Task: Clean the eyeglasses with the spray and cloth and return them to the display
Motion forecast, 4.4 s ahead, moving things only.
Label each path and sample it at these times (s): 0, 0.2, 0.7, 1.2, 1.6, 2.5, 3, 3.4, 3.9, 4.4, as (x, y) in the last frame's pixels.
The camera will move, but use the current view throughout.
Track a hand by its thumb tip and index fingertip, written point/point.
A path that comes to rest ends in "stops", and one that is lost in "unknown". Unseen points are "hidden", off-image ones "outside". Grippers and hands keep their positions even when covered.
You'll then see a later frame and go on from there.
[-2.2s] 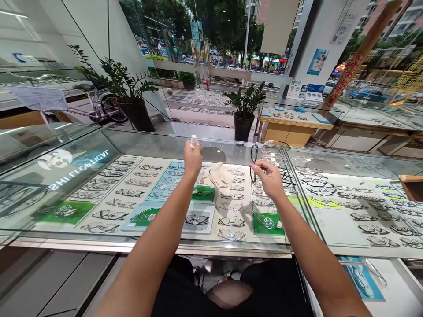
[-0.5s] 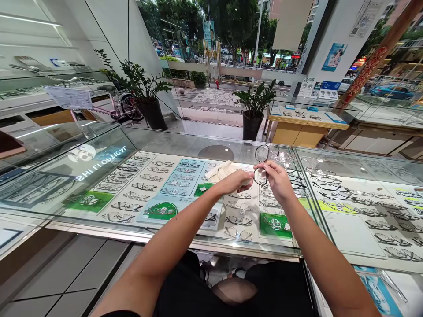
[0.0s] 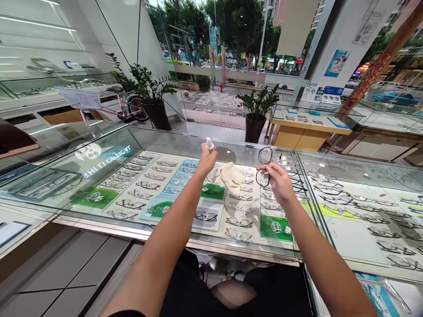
small white spray bottle: (210, 145) (198, 146) (197, 151) stops
black round-frame eyeglasses: (264, 166) (264, 167) (263, 168) (264, 167) (263, 168) (262, 169) (261, 169) (263, 168) (256, 172) (254, 174)
beige cleaning cloth: (229, 176) (229, 176) (229, 176) (229, 176) (230, 178) (228, 167) (242, 169) (267, 167) (254, 160) (250, 167)
left hand: (216, 152)/(214, 148) (205, 151)/(202, 150) (202, 156)/(199, 153) (221, 165)/(221, 161) (222, 169)/(221, 169) (223, 145)/(224, 148) (242, 145)/(239, 149) (254, 146)/(246, 152) (253, 159)/(253, 159) (256, 162)/(250, 159)
right hand: (267, 166)/(263, 171) (266, 167)/(262, 170) (265, 168)/(262, 171) (265, 168)/(263, 171) (265, 168)/(262, 172) (264, 168)/(260, 172) (263, 170)/(258, 174) (264, 168)/(258, 172) (258, 171)/(254, 176) (255, 174)/(252, 178)

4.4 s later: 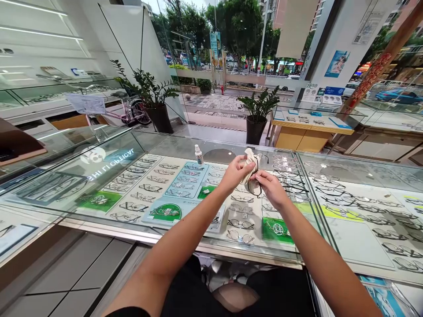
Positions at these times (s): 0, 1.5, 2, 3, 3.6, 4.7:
beige cleaning cloth: (249, 169) (247, 175) (245, 178) (248, 177) (245, 178) (244, 179)
left hand: (256, 164)/(250, 160) (255, 170)/(254, 166) (251, 163)/(252, 170) (253, 163)/(252, 169) (252, 161)/(253, 172) (253, 162)/(253, 173)

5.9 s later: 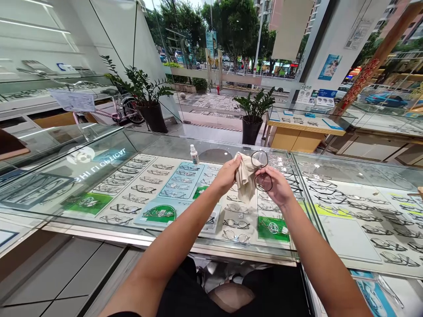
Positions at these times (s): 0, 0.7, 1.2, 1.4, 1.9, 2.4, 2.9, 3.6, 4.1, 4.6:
black round-frame eyeglasses: (262, 170) (263, 164) (262, 165) (261, 166) (262, 166) (261, 166) (262, 167) (261, 167) (265, 165) (271, 162)
beige cleaning cloth: (245, 175) (252, 185) (253, 187) (249, 188) (248, 188) (249, 185) (250, 186) (247, 190) (249, 185) (229, 170)
left hand: (242, 155)/(248, 163) (255, 171)/(260, 182) (263, 180)/(263, 174) (263, 175)/(262, 173) (258, 169)/(260, 176) (261, 176)/(261, 173) (258, 170)/(261, 176) (261, 180)/(261, 178) (255, 165)/(257, 178) (236, 153)/(232, 165)
right hand: (264, 169)/(261, 173) (265, 167)/(262, 168) (263, 167)/(259, 169) (260, 169)/(256, 170) (262, 168)/(260, 168) (260, 170)/(260, 175) (262, 169)/(261, 170) (261, 169)/(260, 171) (266, 166)/(264, 166) (275, 163)/(274, 163)

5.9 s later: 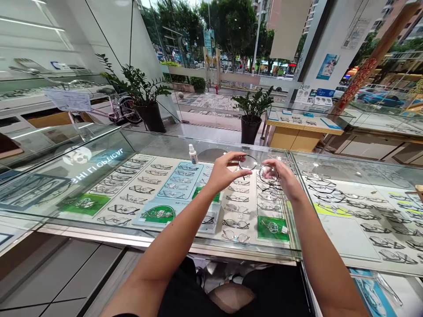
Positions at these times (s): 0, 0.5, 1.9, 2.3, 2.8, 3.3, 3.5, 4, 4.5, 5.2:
black round-frame eyeglasses: (258, 168) (270, 105) (270, 104) (268, 101) (268, 101) (270, 105) (270, 106) (265, 106) (264, 106) (264, 102)
left hand: (252, 172)/(247, 156) (264, 117)/(245, 92) (265, 114)/(250, 90) (258, 113)/(248, 90) (256, 113)/(246, 91) (255, 114)/(248, 96) (255, 114)/(248, 97) (261, 113)/(248, 94) (260, 113)/(247, 93) (257, 112)/(245, 90)
right hand: (272, 165)/(263, 165) (278, 126)/(297, 99) (275, 116)/(288, 100) (275, 115)/(292, 96) (275, 113)/(292, 92) (274, 113)/(291, 95) (275, 112)/(291, 96) (274, 117)/(286, 100) (274, 118)/(285, 101) (273, 115)/(290, 91)

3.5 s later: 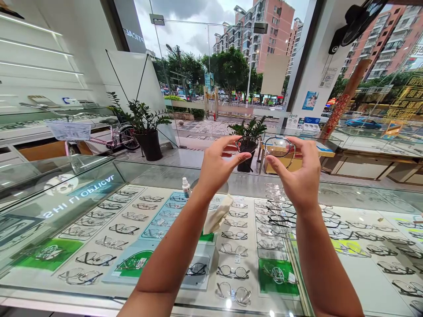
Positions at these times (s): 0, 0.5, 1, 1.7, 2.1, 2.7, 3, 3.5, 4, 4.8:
black round-frame eyeglasses: (264, 148) (260, 148) (259, 148) (259, 145) (258, 145) (260, 146) (259, 153) (263, 167) (262, 169) (278, 183)
left hand: (251, 155)/(243, 138) (256, 157)/(243, 138) (255, 156)/(242, 138) (253, 154)/(240, 134) (253, 153)/(242, 132) (253, 155)/(243, 134) (253, 160)/(246, 138) (260, 174)/(258, 150) (261, 174)/(257, 145) (282, 177)/(273, 181)
right hand: (270, 156)/(284, 140) (270, 158)/(280, 141) (269, 159)/(278, 141) (268, 157)/(282, 135) (287, 147)/(280, 140) (285, 147)/(281, 143) (283, 151)/(277, 145) (264, 167)/(264, 169) (264, 169)/(264, 171) (281, 192)/(279, 185)

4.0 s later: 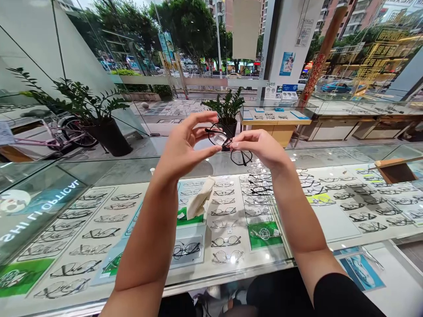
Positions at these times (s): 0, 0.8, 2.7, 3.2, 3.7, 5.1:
black round-frame eyeglasses: (229, 146) (253, 158) hidden hidden hidden (231, 182)
left hand: (227, 151)/(219, 118) (255, 151)/(249, 157) (291, 163)/(291, 158) (286, 155)/(287, 154) (289, 143)/(286, 143) (231, 183)/(228, 184)
right hand: (231, 146)/(233, 147) (255, 167)/(254, 160) unknown

